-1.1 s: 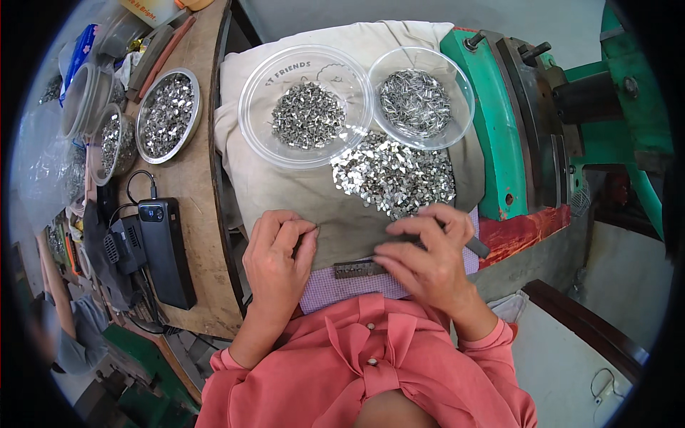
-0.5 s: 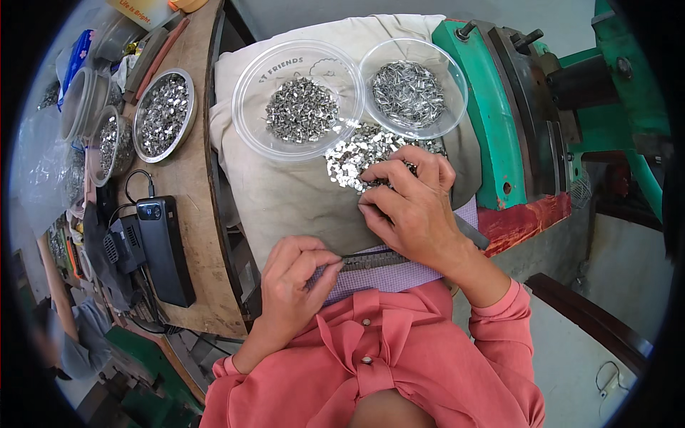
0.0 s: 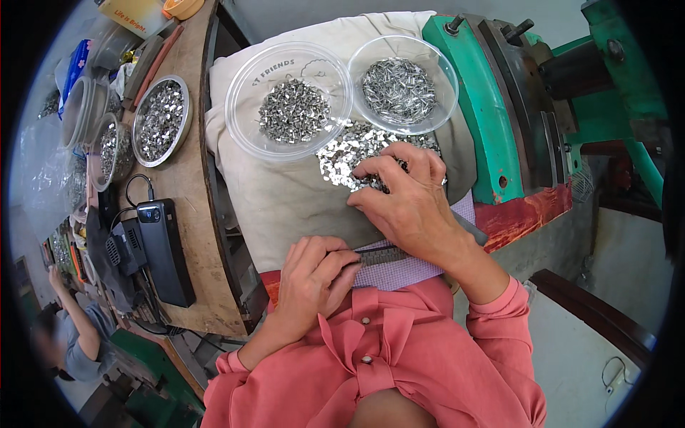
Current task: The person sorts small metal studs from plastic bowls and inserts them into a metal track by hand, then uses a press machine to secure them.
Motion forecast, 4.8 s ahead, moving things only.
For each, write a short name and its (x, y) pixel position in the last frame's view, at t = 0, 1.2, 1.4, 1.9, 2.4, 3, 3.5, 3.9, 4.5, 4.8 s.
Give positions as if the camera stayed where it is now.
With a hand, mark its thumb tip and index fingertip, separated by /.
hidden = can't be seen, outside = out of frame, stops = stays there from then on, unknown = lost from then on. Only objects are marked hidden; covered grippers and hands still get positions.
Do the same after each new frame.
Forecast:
dark metal track: (380, 256) (375, 256) (375, 256) (377, 256) (374, 256) (363, 261) (370, 259) (364, 260) stops
left hand: (352, 271)/(350, 261) (359, 271)/(355, 260) (360, 268)/(355, 259) (359, 274)/(354, 255) (359, 270)/(353, 259) (357, 276)/(347, 257) (348, 261)/(342, 248) (352, 210)/(354, 194) (331, 234)/(329, 221) (334, 235)/(332, 224)
right hand: (364, 209)/(362, 204) (398, 259)/(397, 250) (396, 259)/(395, 250) (372, 203)/(366, 196) (363, 208)/(366, 199) (376, 267)/(377, 261) (373, 214)/(372, 209) (400, 224)/(399, 217) (388, 220)/(384, 212) (386, 219)/(384, 212)

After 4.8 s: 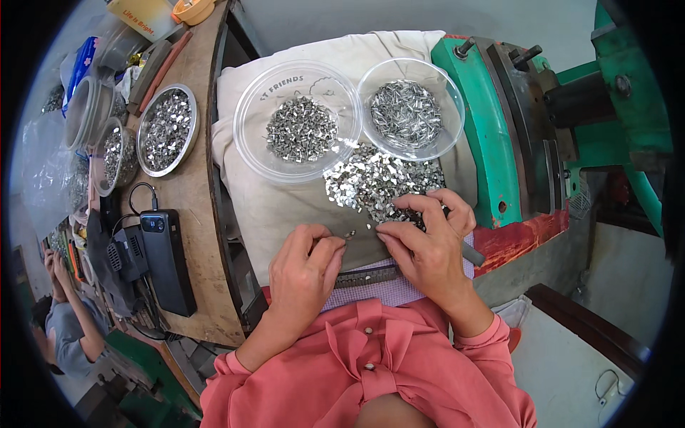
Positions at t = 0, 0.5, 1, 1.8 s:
small silver stud: (368, 226) (368, 229) (381, 273) hidden
right hand: (387, 239)/(386, 232) (377, 236)/(379, 231) (394, 279)/(392, 276) (373, 245)/(372, 239)

